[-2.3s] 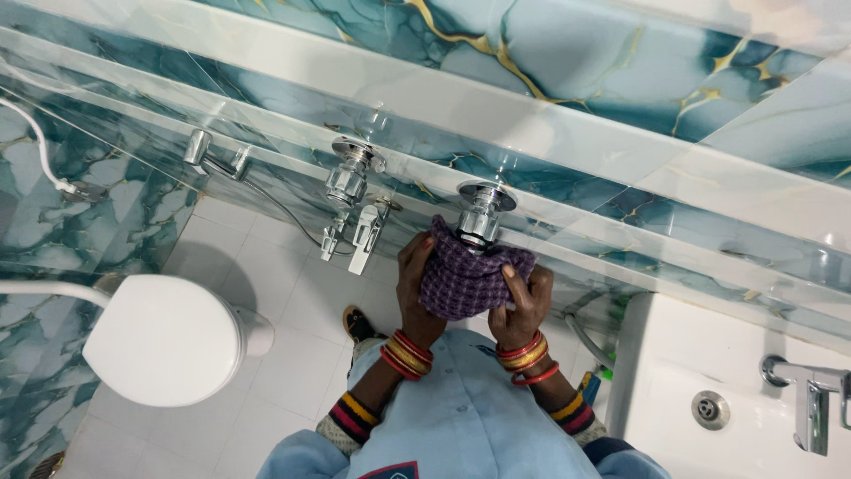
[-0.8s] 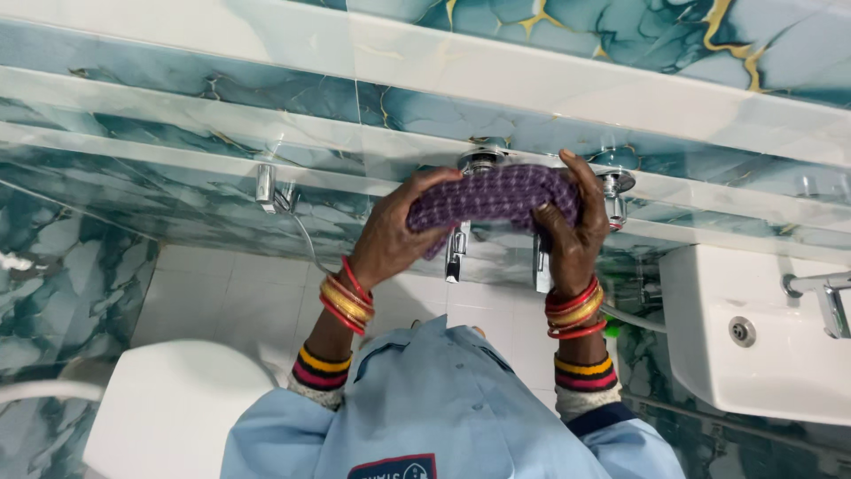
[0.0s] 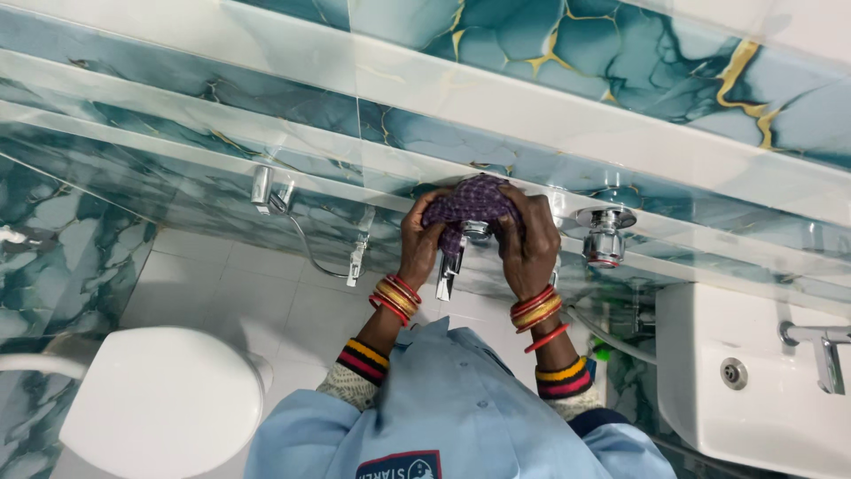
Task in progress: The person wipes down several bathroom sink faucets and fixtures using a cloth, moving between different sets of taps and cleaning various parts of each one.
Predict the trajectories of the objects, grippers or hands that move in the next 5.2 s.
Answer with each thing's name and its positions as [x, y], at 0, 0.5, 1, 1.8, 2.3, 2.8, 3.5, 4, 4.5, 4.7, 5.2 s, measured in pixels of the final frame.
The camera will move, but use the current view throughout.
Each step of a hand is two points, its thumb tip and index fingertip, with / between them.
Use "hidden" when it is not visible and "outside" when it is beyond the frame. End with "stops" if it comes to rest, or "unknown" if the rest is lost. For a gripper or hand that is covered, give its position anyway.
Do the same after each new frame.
purple checkered cloth: [472, 202] [474, 204] [477, 206] [469, 230] [453, 246] [461, 242] [484, 264] [452, 265] [483, 265] [481, 277] [476, 251]
left hand: [450, 217]/[453, 190] [453, 221]/[460, 187] [448, 220]/[461, 187] [448, 237]/[444, 204] [452, 254]/[449, 225] [439, 251]/[433, 221] [446, 267]/[439, 234] [422, 266]/[427, 238] [470, 262]/[468, 236] [463, 271]/[466, 243] [457, 246]/[460, 220]
right hand: [505, 215]/[509, 195] [497, 225]/[507, 208] [495, 222]/[506, 208] [489, 242]/[501, 223] [473, 257]/[479, 225] [499, 255]/[502, 230] [506, 273]/[532, 256] [483, 280]/[486, 256] [509, 276]/[523, 256] [504, 289]/[512, 272] [498, 269]/[504, 253]

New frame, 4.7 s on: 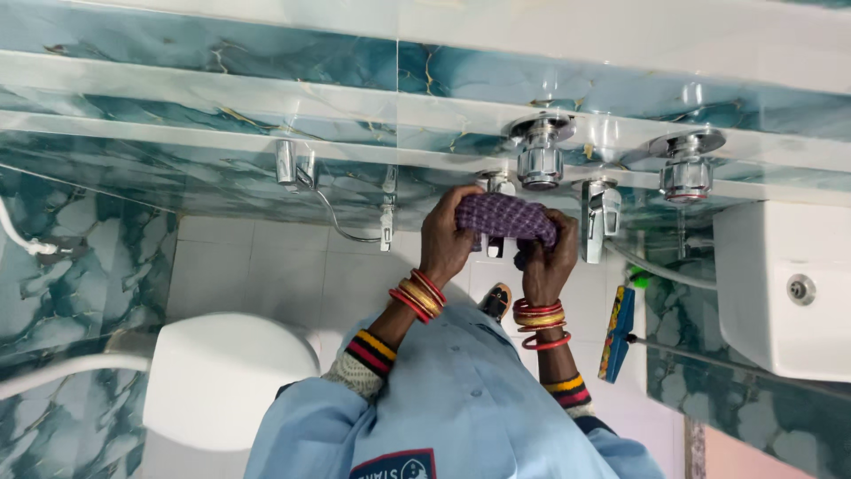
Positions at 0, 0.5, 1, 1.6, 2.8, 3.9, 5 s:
purple checkered cloth: [505, 218] [497, 190] [464, 241] [447, 166] [447, 179] [439, 177] [436, 201]
left hand: [484, 215]/[485, 182] [474, 188]/[475, 157] [432, 241]/[423, 216] [418, 183]/[435, 146] [437, 158]/[436, 153] [444, 169]/[435, 162] [413, 204]/[404, 191]
right hand: [532, 228]/[540, 208] [523, 206]/[529, 187] [499, 254]/[492, 211] [500, 172]/[500, 151] [488, 168]/[487, 162] [483, 172]/[484, 163] [478, 216]/[461, 195]

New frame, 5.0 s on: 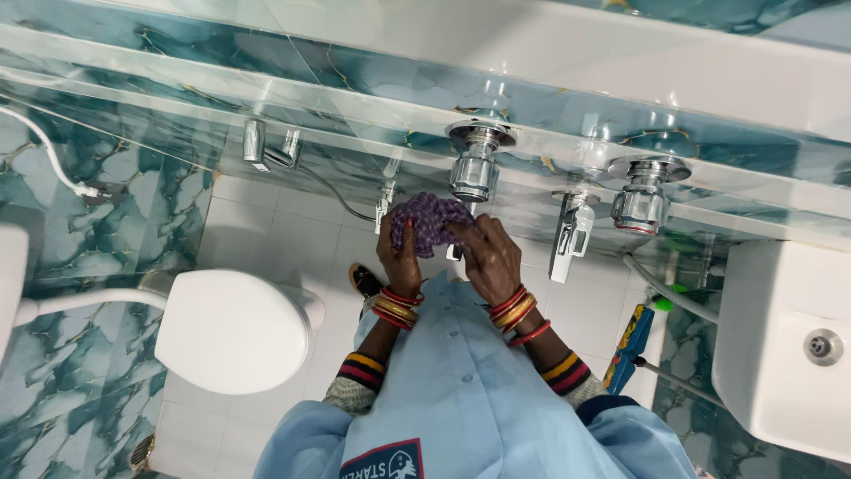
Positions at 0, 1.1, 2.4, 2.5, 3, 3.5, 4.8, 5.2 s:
purple checkered cloth: [429, 221] [445, 226] [455, 237] [456, 237] [450, 247] [458, 235] [488, 232] [492, 230]
left hand: [409, 221]/[403, 206] [426, 210]/[428, 202] [437, 224]/[442, 215] [436, 230]/[436, 218] [429, 233]/[431, 226] [434, 237]/[438, 230] [481, 277]/[477, 233] [479, 275]/[477, 231]
right hand: [468, 241]/[451, 219] [480, 239]/[477, 218] [482, 247]/[479, 232] [484, 246]/[481, 231] [477, 253]/[475, 241] [490, 233]/[487, 209] [501, 195]/[489, 195] [515, 187]/[489, 189]

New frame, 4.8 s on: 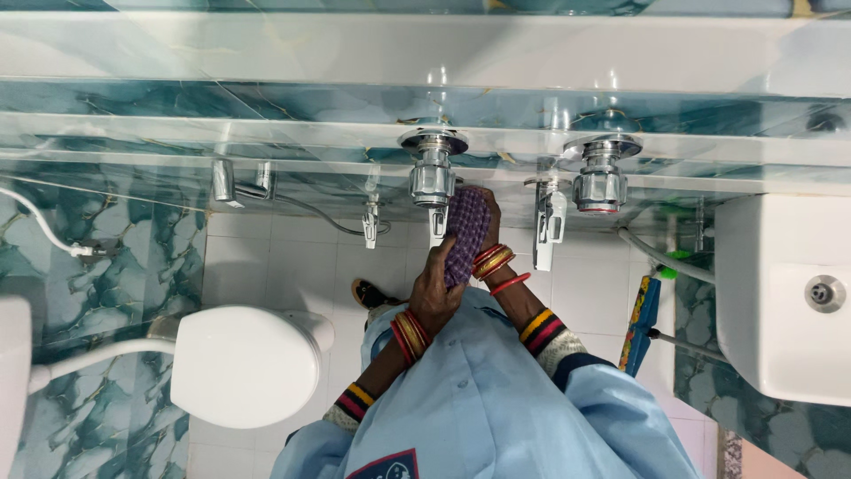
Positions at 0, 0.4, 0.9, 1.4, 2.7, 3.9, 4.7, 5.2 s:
purple checkered cloth: [465, 233] [469, 230] [452, 267] [401, 275] [453, 201] [445, 257] [445, 280] [446, 236]
left hand: [462, 279]/[451, 236] [458, 278]/[451, 235] [447, 297]/[439, 272] [370, 245]/[376, 246] [454, 216]/[445, 197] [443, 243]/[445, 232] [426, 271]/[416, 266] [460, 254]/[441, 240]
right hand: [476, 195]/[463, 196] [489, 185]/[464, 190] [463, 239]/[458, 238] [428, 317]/[419, 282] [457, 274]/[451, 244] [463, 295]/[455, 268] [480, 303]/[467, 278] [463, 297]/[448, 262]

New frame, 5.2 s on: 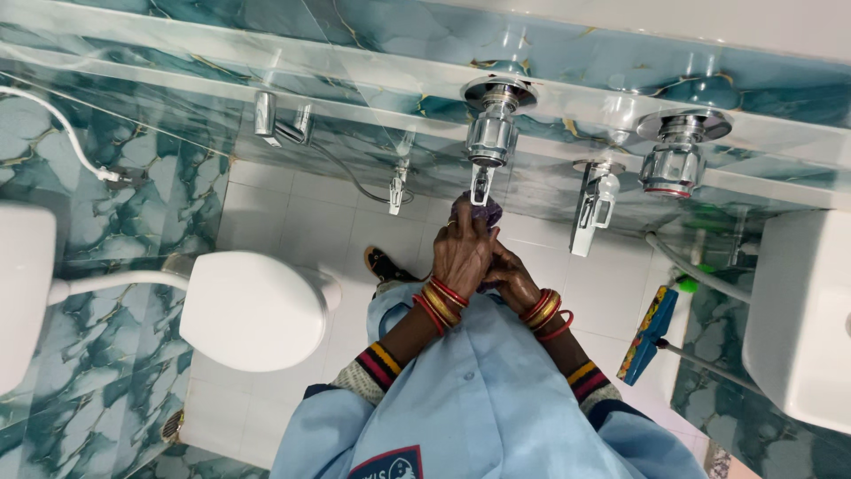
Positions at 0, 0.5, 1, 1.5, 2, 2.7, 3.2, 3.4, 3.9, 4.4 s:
purple checkered cloth: [479, 213] [468, 277] [461, 234] [473, 216] [466, 220] [441, 268] [437, 274] [429, 262] [456, 275] [599, 218]
left hand: [493, 232]/[475, 216] [447, 266]/[449, 254] [403, 222]/[416, 216] [434, 202]/[443, 203] [426, 204]/[434, 197] [388, 249]/[394, 234] [431, 254]/[438, 255] [415, 244]/[426, 238] [406, 233]/[418, 224] [479, 242]/[494, 217]
right hand: [487, 277]/[476, 241] [506, 288]/[493, 267] [509, 217]/[498, 211] [520, 202]/[519, 198] [506, 212]/[505, 209] [480, 291]/[473, 264] [455, 301]/[449, 261] [462, 286]/[449, 261] [511, 299]/[485, 268] [605, 257]/[614, 207]

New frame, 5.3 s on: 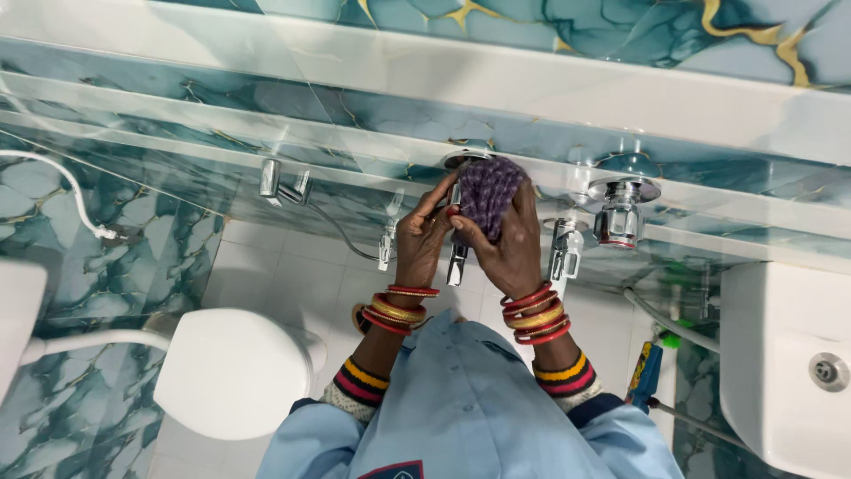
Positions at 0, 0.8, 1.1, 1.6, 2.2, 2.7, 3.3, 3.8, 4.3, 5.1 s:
purple checkered cloth: [488, 196] [503, 216] [498, 230] [492, 198] [491, 220] [480, 207] [487, 219] [478, 226] [472, 204] [462, 210]
left hand: [458, 208]/[454, 175] [460, 205]/[453, 171] [460, 207]/[453, 174] [455, 210]/[452, 175] [466, 226]/[455, 174] [472, 224]/[463, 177] [473, 231]/[464, 184] [480, 234]/[469, 186] [471, 230]/[464, 181] [474, 239]/[467, 193]
right hand: [465, 220]/[488, 188] [483, 214]/[495, 196] [483, 224]/[491, 211] [470, 211]/[479, 202] [470, 228]/[482, 211] [463, 222]/[475, 203] [474, 232]/[477, 214] [470, 229]/[472, 210] [460, 212]/[466, 194] [449, 220]/[456, 197]

